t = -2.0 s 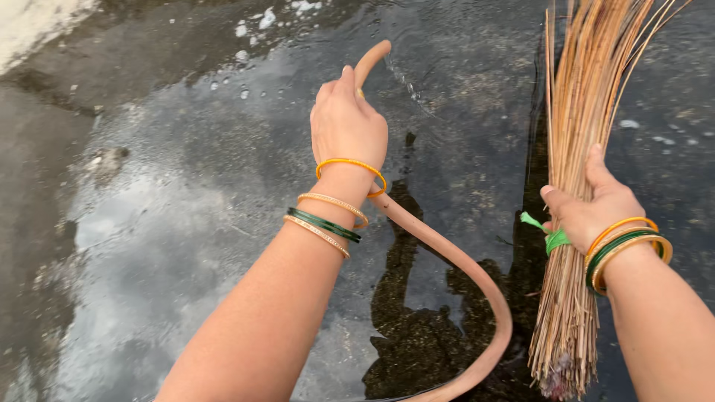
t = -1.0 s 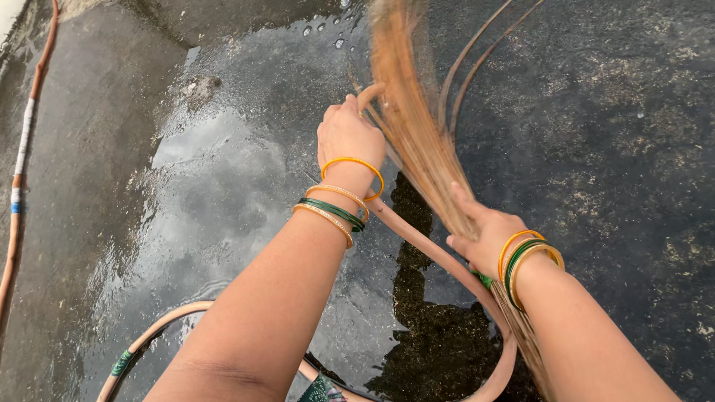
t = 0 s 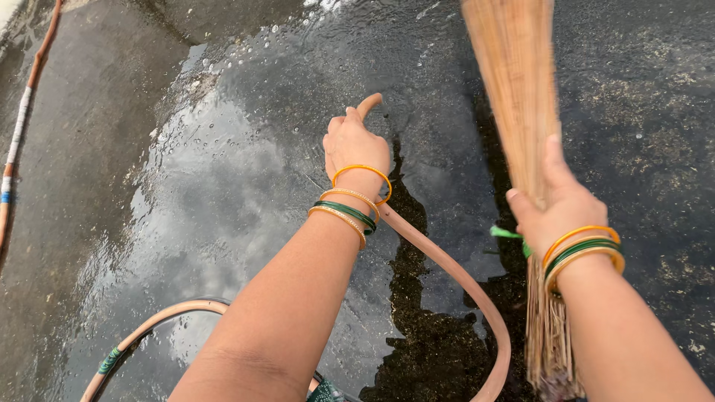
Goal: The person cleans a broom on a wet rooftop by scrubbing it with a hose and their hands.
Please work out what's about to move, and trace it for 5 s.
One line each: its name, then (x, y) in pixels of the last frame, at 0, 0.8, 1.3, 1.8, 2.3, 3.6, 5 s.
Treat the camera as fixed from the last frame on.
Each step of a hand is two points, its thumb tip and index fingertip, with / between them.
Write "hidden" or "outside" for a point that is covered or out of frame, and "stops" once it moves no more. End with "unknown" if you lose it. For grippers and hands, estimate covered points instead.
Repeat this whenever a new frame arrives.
stick broom with green tie: (531, 145) (583, 132) (539, 167) (602, 154) (441, 195) (515, 182) outside
peach rubber hose: (364, 107) (385, 107) (419, 95) (423, 91) (350, 134) (395, 98) outside
left hand: (365, 140)/(359, 110) (387, 140)/(388, 99) (420, 129)/(411, 91) (426, 111)/(417, 94) (366, 154)/(347, 132) (397, 125)/(381, 106) outside
right hand: (515, 197)/(555, 134) (560, 190)/(614, 129) (549, 229)/(570, 164) (572, 206)/(621, 148) (489, 240)/(458, 190) (520, 236)/(541, 179) outside

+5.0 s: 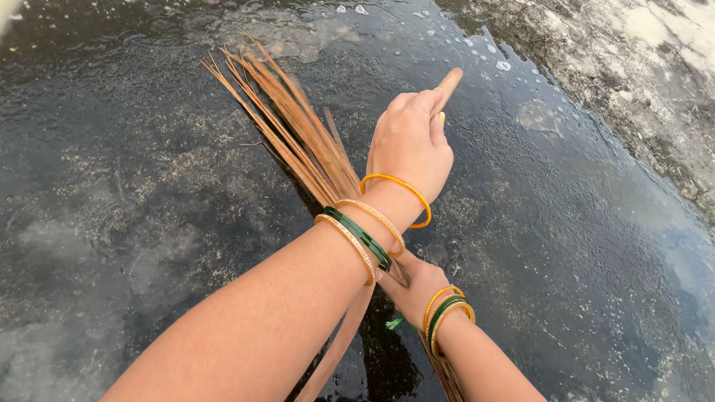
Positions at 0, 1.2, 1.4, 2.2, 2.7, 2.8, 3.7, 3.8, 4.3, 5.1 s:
stick broom with green tie: (338, 188) (471, 226) (450, 246) (652, 317) outside outside outside outside outside outside
peach rubber hose: (442, 94) (441, 138) (462, 148) (614, 222) (699, 324) (670, 322) outside outside outside outside
left hand: (435, 119)/(437, 101) (438, 165)/(434, 142) (458, 173)/(456, 151) (590, 243)/(637, 209) (688, 341)/(689, 325) (654, 349)/(657, 323) outside outside outside outside
right hand: (376, 273)/(386, 241) (452, 260)/(480, 233) (455, 285)/(465, 235) (627, 358)/(656, 337) outside outside outside outside outside outside

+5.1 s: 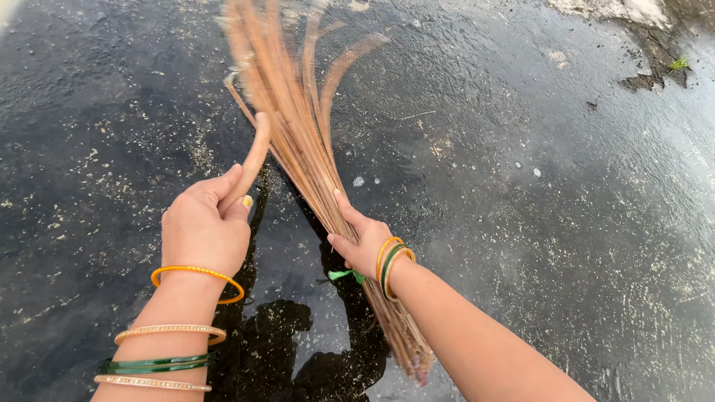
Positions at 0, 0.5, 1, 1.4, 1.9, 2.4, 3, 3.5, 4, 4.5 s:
stick broom with green tie: (322, 190) (394, 165) (218, 183) (266, 167) (133, 218) (62, 251) outside outside outside outside
peach rubber hose: (255, 159) (193, 161) (50, 193) outside outside outside outside outside hidden hidden
left hand: (244, 200)/(239, 168) (186, 201)/(182, 168) (60, 242)/(42, 207) (19, 250)/outside outside outside outside outside outside unknown
right hand: (335, 242)/(340, 193) (378, 189)/(410, 159) (243, 236)/(243, 175) (254, 190)/(282, 145) (205, 269)/(180, 211) (92, 309)/(84, 242) outside outside outside outside

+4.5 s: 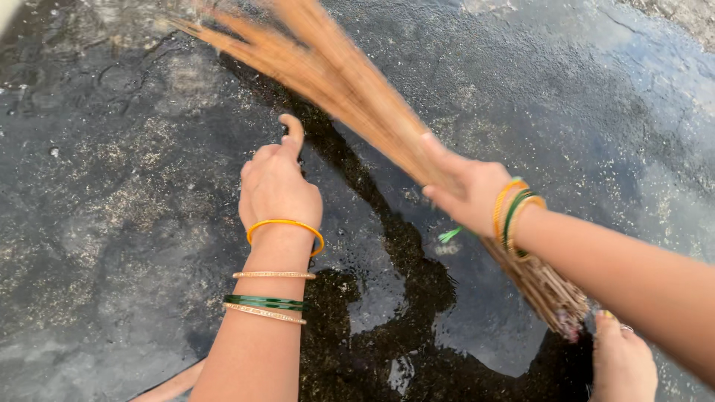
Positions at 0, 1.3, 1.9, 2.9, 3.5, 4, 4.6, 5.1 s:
stick broom with green tie: (408, 147) (477, 51) (299, 93) (192, 197) (211, 230) (331, 170) (409, 169) (546, 247)
peach rubber hose: (294, 136) (288, 98) (172, 138) outside outside (134, 159) (488, 73) (606, 108)
left hand: (292, 182)/(291, 118) (296, 138)/(278, 109) (197, 180)/(162, 154) (2, 305)/(11, 316) (15, 287)/(21, 293) (147, 182)/(137, 179) (489, 113)/(479, 90) (588, 147)/(587, 114)
right hand: (427, 194)/(424, 134) (463, 71)/(479, 46) (335, 128)/(310, 81) (242, 225)/(211, 166) (258, 271)/(225, 217) (348, 212)/(341, 152) (471, 253)/(475, 233) (535, 258)/(550, 221)

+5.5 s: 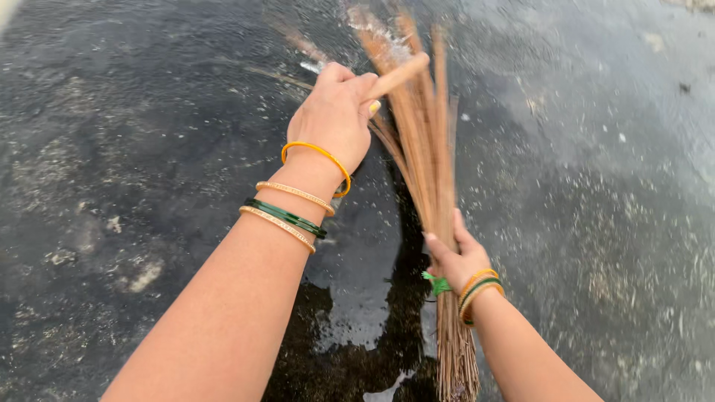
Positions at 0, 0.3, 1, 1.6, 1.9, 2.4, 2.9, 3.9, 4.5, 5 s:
stick broom with green tie: (438, 207) (521, 276) (524, 238) (619, 305) (682, 370) (680, 354) (697, 357) outside outside outside
peach rubber hose: (391, 80) (444, 136) (557, 172) (671, 244) (698, 254) (652, 253) (685, 226) outside outside outside
left hand: (368, 104)/(376, 79) (427, 153)/(431, 138) (532, 180)/(544, 165) (634, 242)/(648, 237) (667, 253)/(672, 247) (639, 257)/(645, 243) (668, 234)/(670, 223) outside outside outside
right hand: (427, 234)/(454, 204) (487, 307)/(517, 296) (519, 265)/(542, 234) (615, 324)/(638, 307) (655, 383)/(690, 385) (666, 369)/(691, 366) (680, 369)/(705, 371) outside outside outside

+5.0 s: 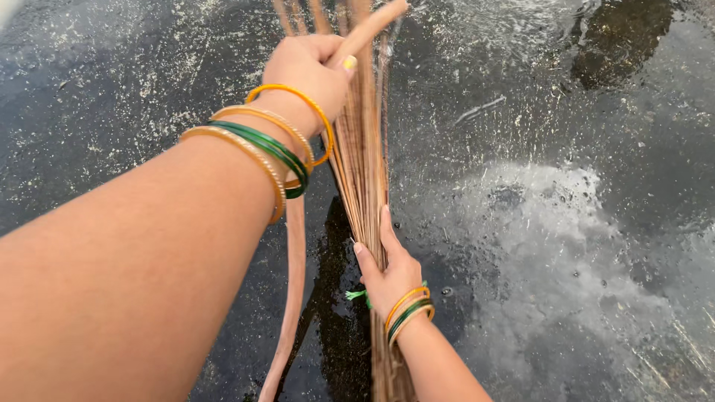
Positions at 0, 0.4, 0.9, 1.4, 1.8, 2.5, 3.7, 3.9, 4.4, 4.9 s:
stick broom with green tie: (366, 201) (491, 205) (376, 174) (285, 128) (397, 160) (441, 185) (474, 155) (467, 162) (642, 264) (603, 244)
peach rubber hose: (362, 35) (370, 63) (259, 22) (239, 42) (288, 21) (325, 44) (395, 49) (454, 67) (614, 100) outside
left hand: (351, 65)/(353, 63) (363, 88)/(365, 82) (250, 58)/(258, 41) (232, 66)/(235, 60) (280, 50)/(285, 34) (309, 72)/(315, 61) (380, 77)/(383, 60) (429, 99)/(435, 80) (582, 128)/(592, 107) outside
right hand: (359, 250)/(391, 207) (479, 241)/(516, 213) (399, 234)/(405, 172) (295, 167)/(310, 130) (364, 188)/(416, 176) (404, 207)/(458, 201) (447, 184)/(493, 170) (458, 226)/(497, 182) (620, 298)/(668, 278) (588, 292)/(623, 264)

